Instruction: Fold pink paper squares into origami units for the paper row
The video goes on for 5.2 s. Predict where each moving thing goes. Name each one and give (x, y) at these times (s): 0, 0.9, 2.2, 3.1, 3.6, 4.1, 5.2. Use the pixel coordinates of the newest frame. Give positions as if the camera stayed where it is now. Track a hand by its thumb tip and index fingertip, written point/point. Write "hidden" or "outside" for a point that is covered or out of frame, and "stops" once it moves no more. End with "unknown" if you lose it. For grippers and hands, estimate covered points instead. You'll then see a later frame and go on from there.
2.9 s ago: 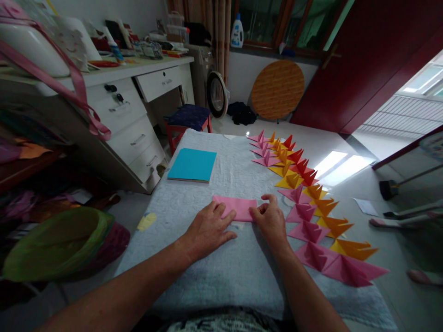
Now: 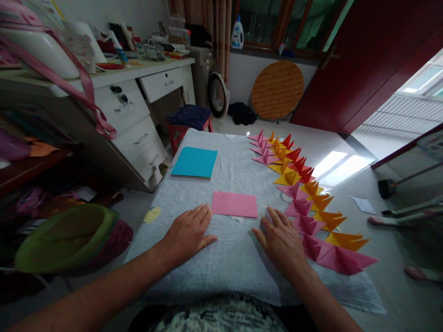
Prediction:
left hand: (213, 234)/(211, 216) (224, 204)/(227, 208) (213, 211)/(225, 211) (214, 205)/(217, 187) (215, 205)/(219, 201) (215, 202)/(220, 198) (227, 216)/(231, 207)
right hand: (255, 228)/(260, 219) (254, 204)/(250, 193) (251, 214)/(238, 209) (249, 203)/(248, 199) (249, 205)/(249, 196) (250, 204)/(250, 196) (250, 204)/(253, 195)

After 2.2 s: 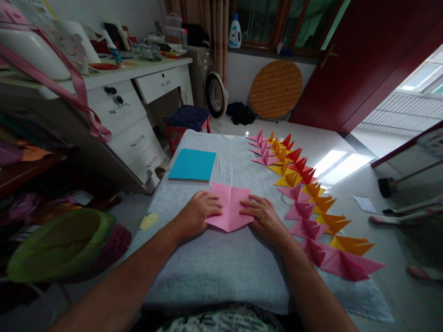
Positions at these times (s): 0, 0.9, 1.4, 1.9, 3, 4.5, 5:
left hand: (212, 216)/(224, 215) (213, 209)/(217, 190) (214, 209)/(219, 205) (214, 207)/(219, 201) (227, 221)/(231, 211) (234, 234)/(237, 212) (225, 235)/(224, 208)
right hand: (252, 218)/(238, 213) (250, 207)/(249, 202) (250, 209)/(250, 199) (250, 208)/(250, 200) (250, 207)/(253, 198) (236, 214)/(227, 210) (233, 218)/(228, 219)

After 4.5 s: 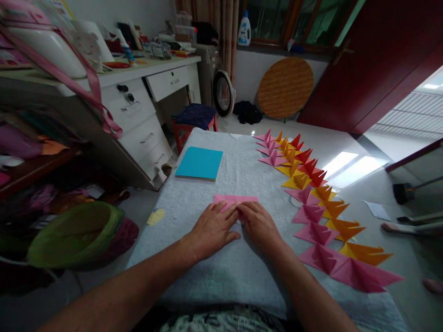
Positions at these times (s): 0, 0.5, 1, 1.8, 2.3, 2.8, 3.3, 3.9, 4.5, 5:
pink paper square: (235, 204) (235, 206) (236, 206) (236, 207) (236, 207) (236, 208) (239, 196) stops
left hand: (239, 235)/(243, 212) (230, 235)/(230, 208) (216, 245)/(221, 219) (212, 243)/(212, 221) (217, 222)/(216, 199) (227, 219)/(220, 180) (224, 207)/(219, 185) (225, 211)/(233, 203) (228, 212)/(232, 199) (229, 211)/(233, 212)
right hand: (242, 214)/(233, 210) (238, 219)/(234, 219) (225, 239)/(223, 217) (256, 239)/(256, 220) (258, 218)/(258, 203) (252, 211)/(249, 200) (263, 206)/(253, 208) (257, 214)/(251, 202) (250, 215)/(250, 195) (254, 216)/(247, 210)

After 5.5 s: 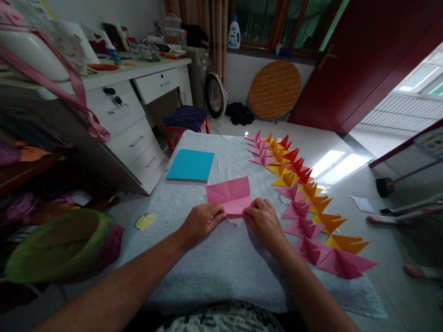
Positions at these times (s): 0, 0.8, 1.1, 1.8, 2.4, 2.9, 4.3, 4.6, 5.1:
left hand: (225, 214)/(223, 217) (224, 212)/(219, 213) (224, 208)/(219, 213) (220, 203)/(216, 208) (219, 201)/(215, 206) (219, 201)/(214, 206) (230, 220)/(232, 208) (236, 242)/(238, 210) (237, 240)/(238, 214)
right hand: (246, 214)/(242, 216) (252, 214)/(250, 218) (250, 217)/(248, 218) (251, 212)/(251, 218) (251, 211)/(253, 218) (253, 211)/(253, 218) (252, 211)/(253, 218) (252, 211)/(252, 217) (256, 211)/(256, 217)

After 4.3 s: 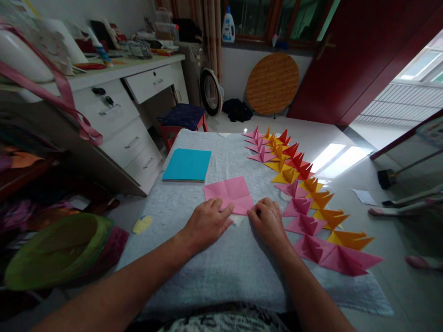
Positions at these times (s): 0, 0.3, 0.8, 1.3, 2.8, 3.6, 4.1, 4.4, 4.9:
left hand: (228, 221)/(231, 208) (236, 242)/(237, 210) (236, 241)/(237, 213) (238, 248)/(239, 215) (233, 238)/(226, 205) (214, 247)/(213, 214) (212, 246)/(208, 213) (211, 238)/(209, 213) (214, 221)/(220, 187)
right hand: (251, 210)/(252, 217) (251, 209)/(252, 216) (255, 209)/(256, 215) (259, 211)/(257, 209) (237, 219)/(230, 217) (226, 232)/(225, 214) (249, 235)/(251, 219) (253, 225)/(257, 223) (238, 208)/(232, 207)

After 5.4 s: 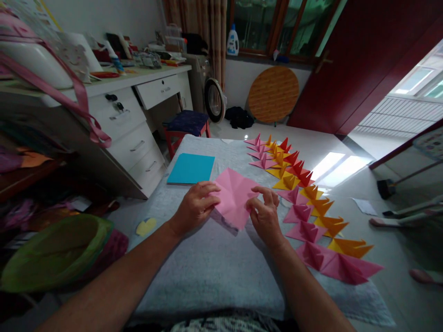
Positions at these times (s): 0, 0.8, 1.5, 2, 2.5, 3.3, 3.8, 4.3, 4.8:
pink paper square: (233, 196) (233, 200) (233, 203) (229, 206) (230, 204) stops
left hand: (215, 201)/(220, 203) (228, 218)/(231, 221) (229, 221)/(232, 222) (230, 228)/(229, 232) (224, 225)/(226, 227) (219, 209)/(214, 216) (219, 208)/(213, 215) stops
right hand: (255, 205)/(247, 208) (252, 223)/(242, 222) (252, 218)/(244, 216) (255, 219)/(246, 211) (253, 219)/(246, 216) (256, 215)/(253, 218) (255, 216)/(254, 219) unknown

